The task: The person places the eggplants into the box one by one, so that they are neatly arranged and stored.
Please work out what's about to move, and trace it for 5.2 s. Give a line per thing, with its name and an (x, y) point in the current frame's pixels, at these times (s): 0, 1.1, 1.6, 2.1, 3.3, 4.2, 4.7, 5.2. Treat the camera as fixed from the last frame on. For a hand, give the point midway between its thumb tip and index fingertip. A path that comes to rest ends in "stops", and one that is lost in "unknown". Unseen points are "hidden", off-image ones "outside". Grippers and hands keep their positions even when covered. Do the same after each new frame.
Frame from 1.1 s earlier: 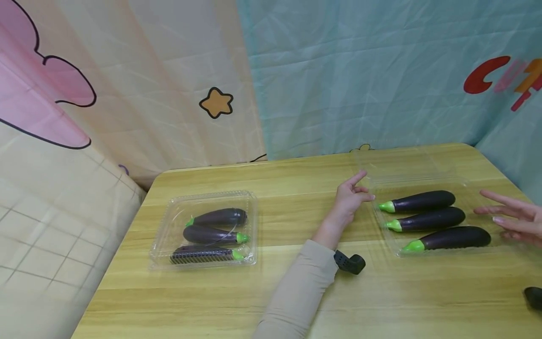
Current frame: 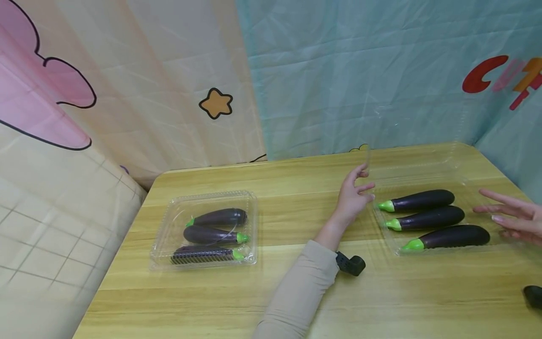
large clear plastic clamshell box: (430, 200) (439, 207) (442, 210) stops
left hand: (372, 180) (374, 190) (373, 192) (376, 193) (375, 197) (377, 203) (384, 214) (386, 219)

